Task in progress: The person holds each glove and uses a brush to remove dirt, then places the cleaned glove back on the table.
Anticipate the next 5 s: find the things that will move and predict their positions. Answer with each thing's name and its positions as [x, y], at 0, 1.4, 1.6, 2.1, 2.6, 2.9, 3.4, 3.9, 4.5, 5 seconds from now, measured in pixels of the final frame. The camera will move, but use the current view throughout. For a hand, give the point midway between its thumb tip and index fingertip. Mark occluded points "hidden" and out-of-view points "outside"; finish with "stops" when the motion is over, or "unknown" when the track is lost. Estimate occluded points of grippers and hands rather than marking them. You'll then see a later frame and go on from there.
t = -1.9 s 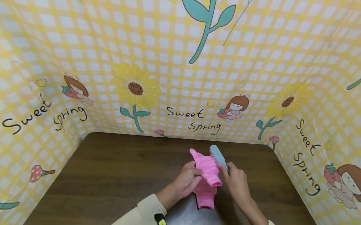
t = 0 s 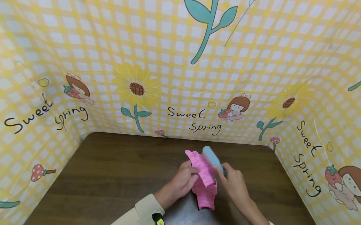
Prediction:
light blue brush: [214, 159] [223, 156] [213, 160] [212, 162] [218, 161] [225, 160] [210, 167] [217, 163] [221, 158] [208, 165]
right hand: [211, 168] [217, 164] [211, 168] [208, 169] [213, 168] [220, 167] [207, 175] [213, 171] [215, 165] [205, 174]

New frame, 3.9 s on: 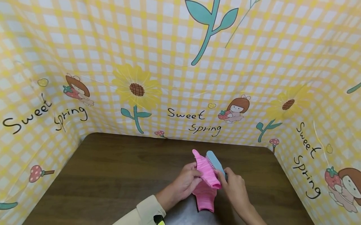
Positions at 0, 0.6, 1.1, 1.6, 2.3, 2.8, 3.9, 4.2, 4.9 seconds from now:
light blue brush: [217, 164] [221, 159] [208, 167] [216, 163] [208, 170] [214, 164] [210, 166] [214, 164] [221, 160]
right hand: [212, 172] [215, 166] [205, 175] [212, 171] [207, 176] [209, 172] [207, 174] [210, 171] [216, 168]

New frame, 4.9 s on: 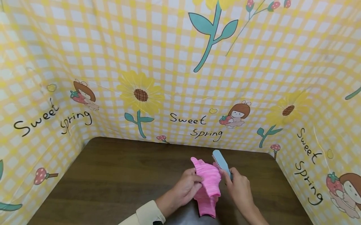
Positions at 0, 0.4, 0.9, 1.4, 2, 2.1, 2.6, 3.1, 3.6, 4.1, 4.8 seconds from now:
light blue brush: [222, 164] [207, 173] [216, 168] [222, 164] [214, 168] [215, 168] [223, 165] [209, 173] [215, 169] [221, 167] [214, 168]
right hand: [217, 172] [206, 181] [213, 175] [217, 173] [211, 177] [212, 176] [219, 173] [207, 182] [212, 176] [217, 174] [211, 176]

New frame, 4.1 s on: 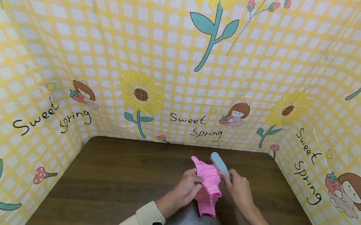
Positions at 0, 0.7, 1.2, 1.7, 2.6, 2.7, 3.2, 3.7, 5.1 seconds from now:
pink knit glove: [209, 176] [206, 175] [208, 175] [208, 176] [209, 171] [208, 170] [211, 168] [211, 172] [210, 174]
light blue brush: [221, 167] [214, 168] [220, 164] [212, 162] [213, 160] [213, 160] [224, 159] [233, 158] [214, 175]
left hand: [199, 172] [199, 170] [199, 171] [200, 168] [203, 166] [203, 166] [199, 167] [202, 174] [204, 170]
right hand: [217, 174] [210, 176] [216, 172] [204, 178] [207, 176] [207, 176] [213, 172] [215, 171] [214, 184]

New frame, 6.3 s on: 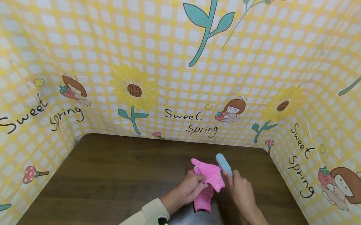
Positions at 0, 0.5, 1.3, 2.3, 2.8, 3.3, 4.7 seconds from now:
pink knit glove: [210, 173] [202, 171] [205, 171] [202, 162] [197, 154] [200, 159] [188, 172]
light blue brush: [225, 166] [209, 169] [225, 162] [221, 155] [205, 161] [212, 155] [231, 157]
left hand: [201, 171] [197, 169] [196, 170] [194, 163] [191, 155] [192, 159] [178, 169]
right hand: [222, 175] [208, 178] [219, 170] [217, 163] [205, 170] [210, 163] [227, 162]

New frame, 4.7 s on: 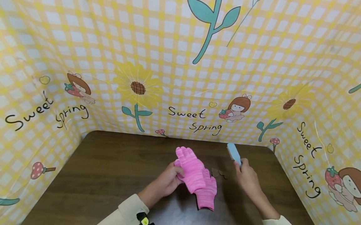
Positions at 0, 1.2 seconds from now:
pink knit glove: [191, 170] [176, 185]
light blue brush: [235, 156] [238, 174]
left hand: [182, 168] [167, 177]
right hand: [231, 161] [234, 183]

